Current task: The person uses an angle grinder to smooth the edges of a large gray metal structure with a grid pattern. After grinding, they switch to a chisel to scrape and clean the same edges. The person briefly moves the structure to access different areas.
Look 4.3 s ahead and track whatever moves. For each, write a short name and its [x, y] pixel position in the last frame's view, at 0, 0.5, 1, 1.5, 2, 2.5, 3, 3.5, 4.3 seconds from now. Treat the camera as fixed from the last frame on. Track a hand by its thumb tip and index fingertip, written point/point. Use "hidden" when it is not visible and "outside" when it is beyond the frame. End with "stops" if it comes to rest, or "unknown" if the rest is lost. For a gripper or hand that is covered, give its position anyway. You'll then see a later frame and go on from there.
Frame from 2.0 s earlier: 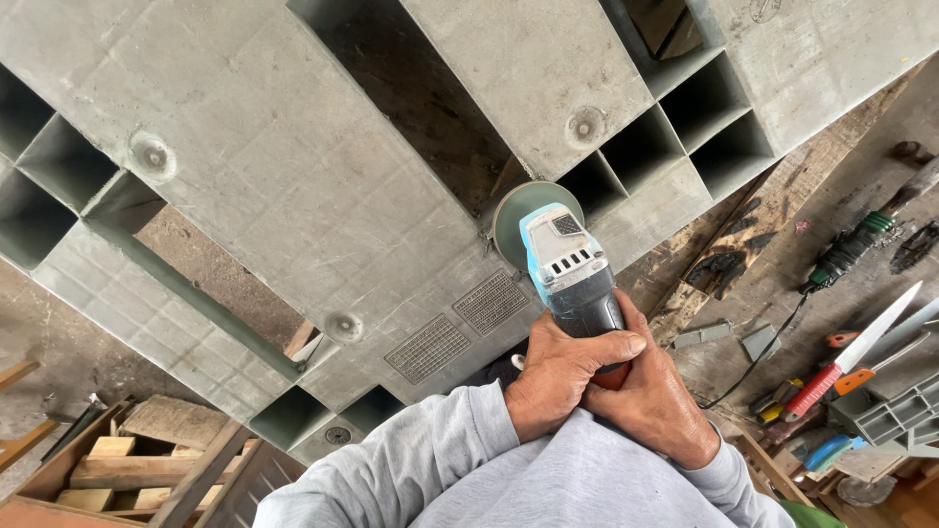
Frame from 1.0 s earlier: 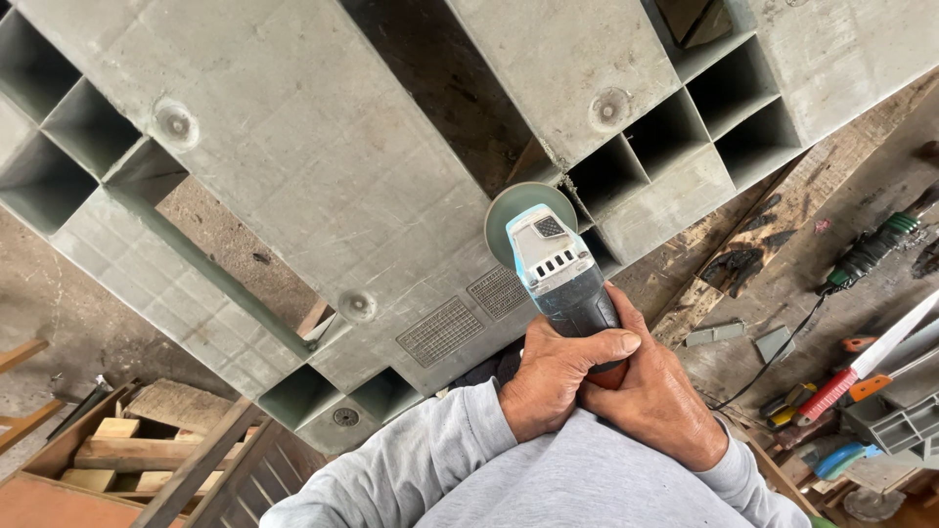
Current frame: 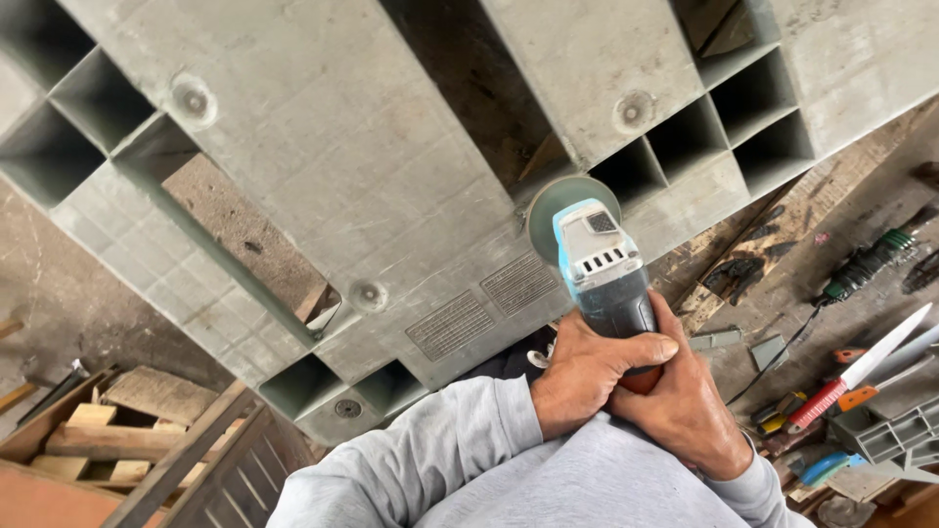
blue and orange angle grinder: [607, 282] [560, 291] [570, 287] [586, 276] [605, 268] [610, 263] [648, 250] [644, 252] [656, 251]
left hand: [666, 342]/[653, 317] [623, 347]/[616, 321] [633, 346]/[620, 316] [644, 337]/[635, 310] [661, 328]/[648, 302] [664, 323]/[653, 299] [700, 321]/[687, 292] [699, 319]/[683, 290] [707, 321]/[695, 290]
right hand: [604, 383]/[652, 282] [582, 389]/[612, 277] [583, 387]/[621, 279] [590, 379]/[633, 276] [600, 373]/[651, 274] [612, 368]/[659, 269] [634, 361]/[682, 266] [635, 363]/[688, 265] [637, 358]/[694, 264]

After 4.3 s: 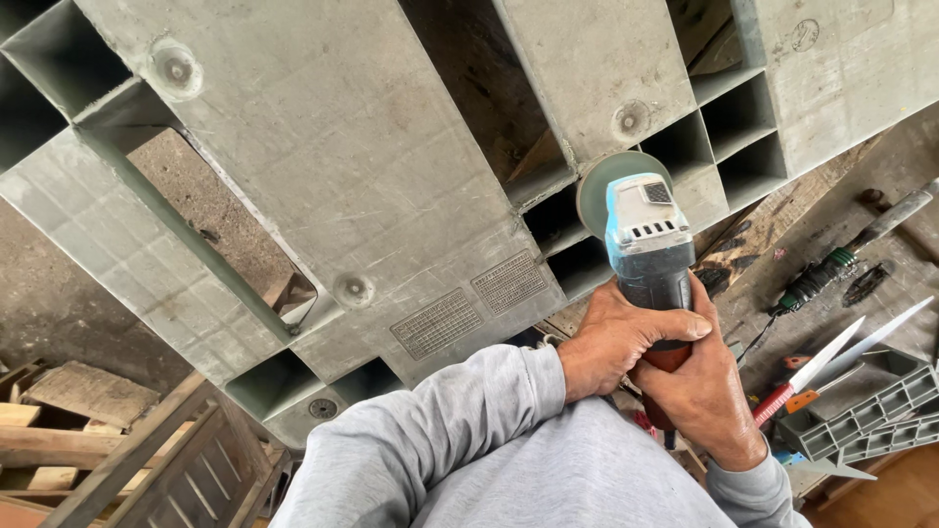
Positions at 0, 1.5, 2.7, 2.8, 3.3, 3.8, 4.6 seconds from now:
blue and orange angle grinder: [650, 257] [690, 277] [720, 426] [707, 427] [624, 437] outside outside
left hand: [699, 323]/[685, 296] [736, 357]/[711, 299] [567, 518]/[616, 451] outside/[605, 448] [612, 506]/[602, 463] outside [523, 501]/[532, 494]
right hand: [628, 360]/[684, 271] [646, 375]/[699, 292] [652, 467]/[651, 432] [639, 460]/[649, 432] [555, 496]/[619, 445] outside outside

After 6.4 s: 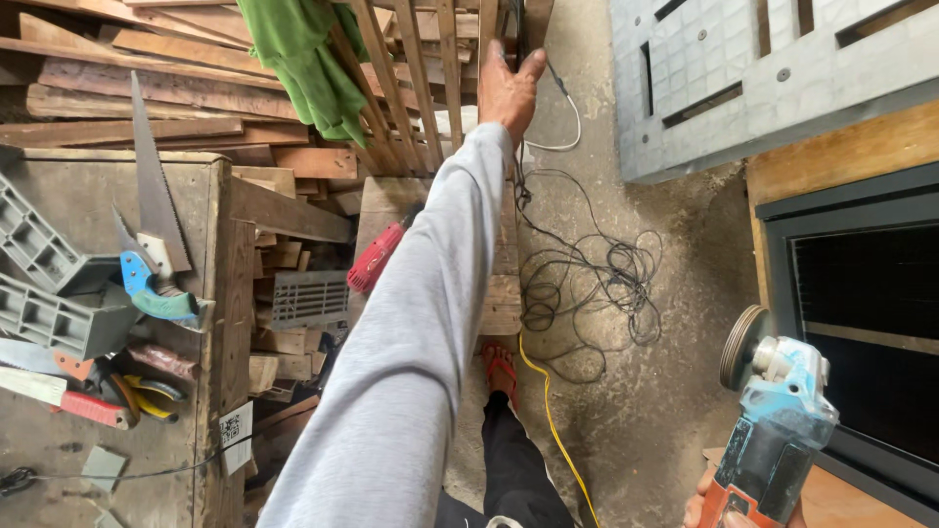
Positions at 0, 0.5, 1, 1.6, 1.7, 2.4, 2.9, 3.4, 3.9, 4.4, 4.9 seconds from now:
blue and orange angle grinder: hidden [763, 456] [676, 442] [601, 294] [608, 291] [577, 369] [478, 392] [478, 392] hidden hidden hidden
small gray plastic strip: hidden hidden hidden outside [469, 527] [413, 493] outside hidden hidden hidden outside
left hand: [543, 53]/[503, 41] [547, 74]/[544, 75] [622, 113]/[617, 73] outside [487, 524]/[476, 508] [430, 508]/[428, 479] outside outside outside outside outside

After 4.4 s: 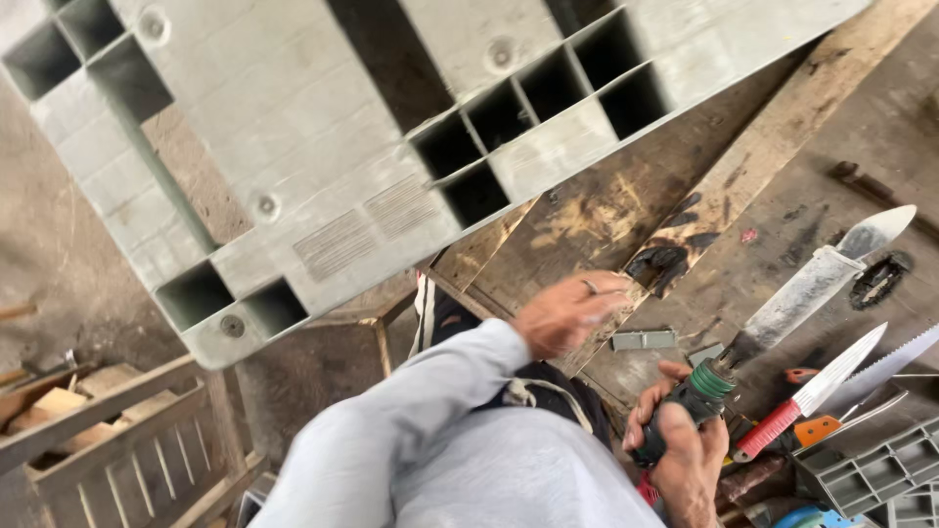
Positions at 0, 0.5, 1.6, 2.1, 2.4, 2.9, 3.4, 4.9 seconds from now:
green-handled soldering iron with flat chisel tip: [712, 381] [518, 317] [383, 267] [421, 243] [463, 265] [535, 337] [531, 277] [504, 231]
left hand: [608, 311]/[630, 298] [352, 57]/[351, 35] [365, 46]/[361, 12] [368, 52]/[364, 21] [372, 61]/[369, 28] stops
right hand: [662, 407]/[665, 367] [518, 360]/[537, 338] [421, 317]/[429, 328] [460, 280]/[452, 307] [494, 292]/[489, 325] [570, 349]/[586, 382] [556, 300]/[553, 331] [526, 246]/[520, 295]

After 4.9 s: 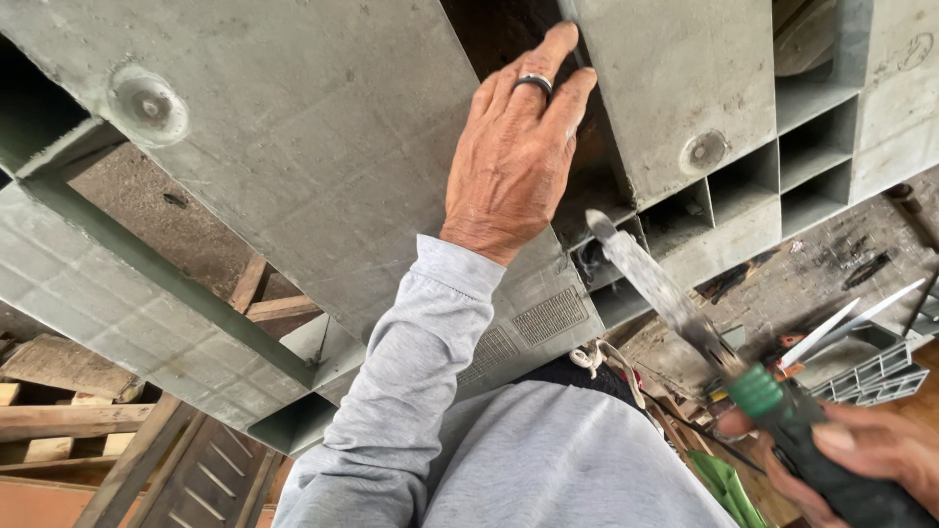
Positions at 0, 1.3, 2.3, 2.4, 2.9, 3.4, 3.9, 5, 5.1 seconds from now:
green-handled soldering iron with flat chisel tip: [756, 390] [811, 367] [675, 369] [682, 369] [826, 408] [846, 398] [825, 384] [766, 378] [750, 381]
small gray plastic strip: hidden hidden [535, 77] [533, 78] [673, 203] [685, 141] [599, 289] [635, 247] [602, 247]
left hand: [566, 117]/[578, 78] [579, 101]/[587, 69] [570, 67]/[576, 24] [565, 66]/[572, 22] [692, 214]/[672, 227] [693, 157]/[671, 162] [616, 296]/[600, 267] [639, 257]/[637, 245] [629, 252]/[629, 232]
right hand: [807, 433]/[739, 428] [791, 430]/[781, 400] [718, 406]/[663, 421] [733, 414]/[660, 393] [862, 481]/[775, 391] [879, 465]/[791, 377] [833, 450]/[782, 367] [776, 441]/[727, 360] [762, 443]/[717, 363]

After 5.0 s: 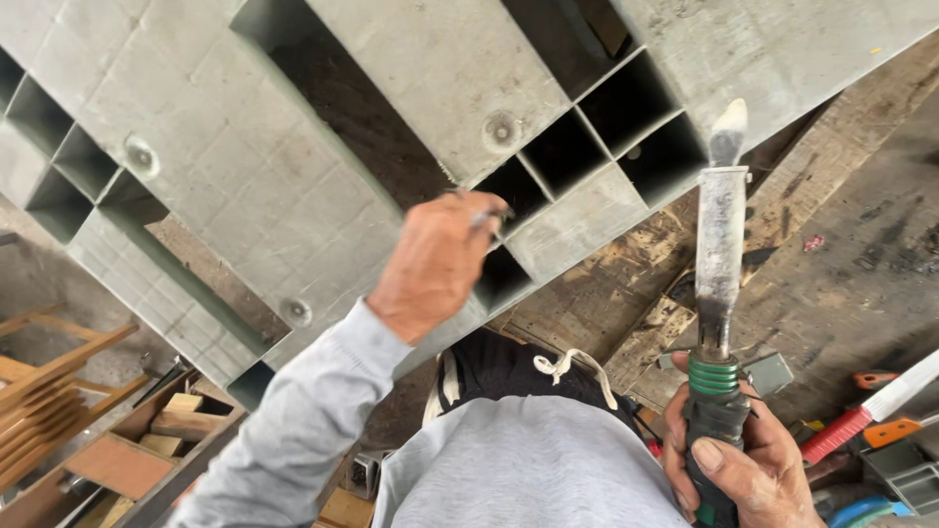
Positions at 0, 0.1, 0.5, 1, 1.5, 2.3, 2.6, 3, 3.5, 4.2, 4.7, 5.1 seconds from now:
green-handled soldering iron with flat chisel tip: [712, 375] [692, 379] [567, 359] [570, 364] [554, 369] [537, 344] [536, 338] [532, 336] [510, 334] [595, 385] [575, 326] [572, 302]
small gray plastic strip: [484, 219] [433, 215] [427, 208] hidden hidden [467, 197] [459, 191] [454, 188] hidden hidden [335, 115] hidden
left hand: [486, 226]/[493, 219] [457, 217]/[467, 203] [444, 208]/[451, 192] [465, 191]/[476, 183] [458, 190]/[457, 193] [462, 189]/[459, 191] [458, 197]/[466, 186] [461, 195]/[462, 185] [465, 189]/[459, 183] [462, 186]/[452, 193] [370, 99]/[364, 73] [426, 133]/[416, 95]
right hand: [703, 447]/[682, 361] [687, 449]/[670, 365] [589, 403]/[560, 379] [577, 412]/[566, 403] [576, 406]/[554, 418] [569, 370]/[524, 361] [568, 362]/[522, 360] [558, 364]/[523, 359] [528, 365]/[493, 362] [604, 436]/[618, 411] [577, 377]/[597, 311] [569, 357]/[587, 282]

